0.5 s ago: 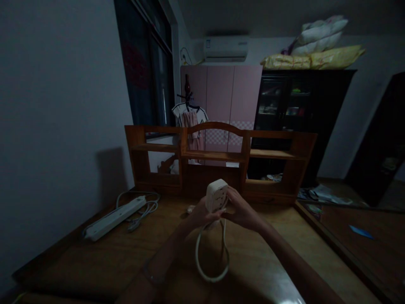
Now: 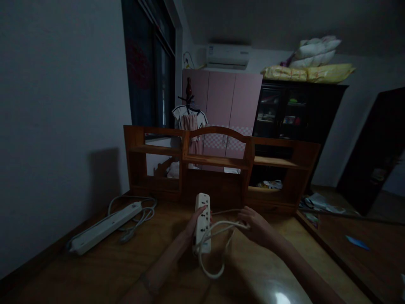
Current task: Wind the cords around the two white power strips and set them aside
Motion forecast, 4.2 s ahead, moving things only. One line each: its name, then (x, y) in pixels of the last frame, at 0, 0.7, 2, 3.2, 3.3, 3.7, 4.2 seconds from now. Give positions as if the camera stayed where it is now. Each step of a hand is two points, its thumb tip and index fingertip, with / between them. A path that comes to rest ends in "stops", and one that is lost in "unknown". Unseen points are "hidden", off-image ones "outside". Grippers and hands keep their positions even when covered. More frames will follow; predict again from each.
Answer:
short white power strip with cord: (203, 223) (201, 230) (199, 225) (194, 222) (195, 222) (197, 222) (206, 228)
left hand: (207, 209)/(210, 215) (205, 211)/(213, 218) (200, 208)/(206, 204) (195, 209)/(204, 203) (195, 208)/(203, 203) (197, 208)/(202, 206) (205, 212)/(211, 216)
right hand: (239, 224)/(240, 227) (277, 224)/(272, 217) (257, 225)/(250, 212) unknown

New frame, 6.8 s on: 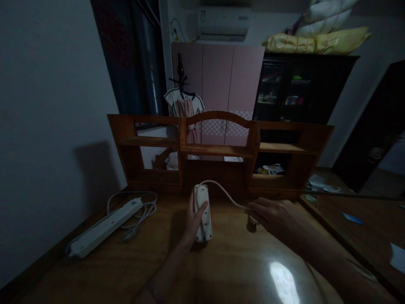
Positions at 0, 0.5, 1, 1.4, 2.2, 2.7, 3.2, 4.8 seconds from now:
short white power strip with cord: (202, 213) (214, 220) (203, 211) (217, 224) (232, 221) (210, 215) (206, 211) (205, 206)
left hand: (207, 202)/(196, 191) (215, 207)/(217, 203) (206, 199)/(194, 189) (225, 217)/(221, 198) (230, 232)/(224, 220) (214, 202)/(196, 192) (208, 199)/(194, 191) (208, 200)/(196, 186)
right hand: (258, 215)/(252, 215) (250, 195)/(249, 190) (234, 206)/(238, 211) (236, 216)/(236, 217) (229, 198)/(227, 199) (218, 195)/(213, 197) (221, 190)/(211, 185) (225, 196)/(221, 199)

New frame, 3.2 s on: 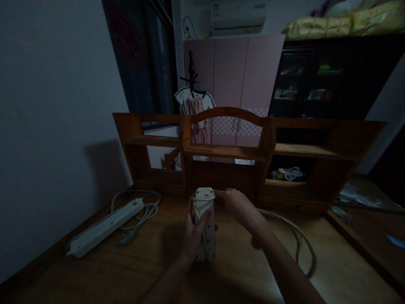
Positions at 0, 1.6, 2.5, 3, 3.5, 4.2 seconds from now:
short white power strip with cord: (205, 223) (203, 217) (227, 236) (231, 238) (203, 209) (191, 216)
left hand: (207, 210)/(194, 197) (209, 209)/(196, 192) (217, 242)/(226, 226) (217, 246)/(223, 230) (207, 212)/(194, 198) (193, 203)/(193, 204)
right hand: (225, 199)/(214, 191) (227, 208)/(223, 211) (235, 210)/(235, 214) (224, 217)/(216, 213) (216, 202)/(210, 206) (237, 190)/(237, 194)

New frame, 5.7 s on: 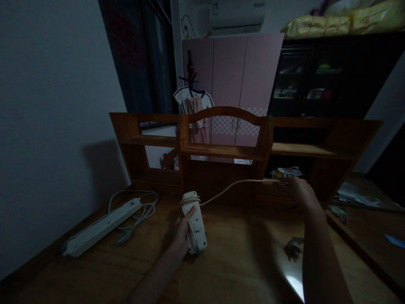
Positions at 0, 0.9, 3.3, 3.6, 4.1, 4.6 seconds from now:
short white power strip with cord: (194, 223) (198, 224) (215, 267) (224, 276) (221, 247) (205, 225)
left hand: (196, 207)/(198, 211) (201, 209)/(202, 212) (228, 260)/(230, 247) (231, 281)/(234, 265) (227, 248)/(224, 225) (210, 214)/(198, 205)
right hand: (280, 184)/(281, 182) (273, 187)/(273, 186) (227, 236)/(221, 228) (225, 220)/(219, 220) (220, 205)/(217, 206) (221, 202)/(217, 204)

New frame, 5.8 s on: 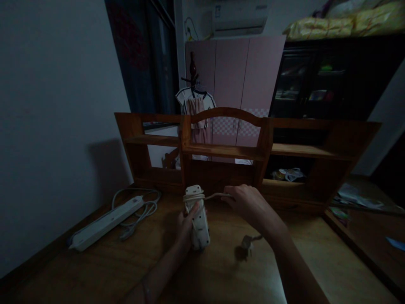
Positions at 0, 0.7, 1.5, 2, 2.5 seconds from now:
short white power strip with cord: (197, 217) (210, 241) (232, 244) (208, 211) (202, 220)
left hand: (199, 204)/(198, 205) (223, 227)/(219, 215) (224, 254)/(223, 239) (213, 218)/(202, 204) (204, 209)/(203, 210)
right hand: (225, 198)/(228, 201) (217, 213)/(219, 219) (222, 218)/(214, 216) (215, 200)/(209, 204) (219, 205)/(213, 207)

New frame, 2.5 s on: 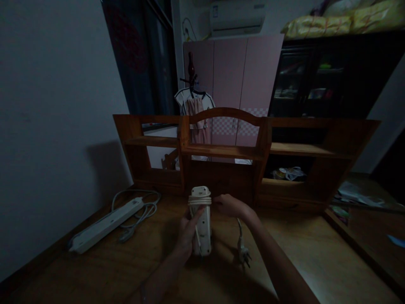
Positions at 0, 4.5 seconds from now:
left hand: (203, 210)/(202, 211) (204, 219)/(204, 226)
right hand: (218, 206)/(212, 208) (218, 225)/(207, 201)

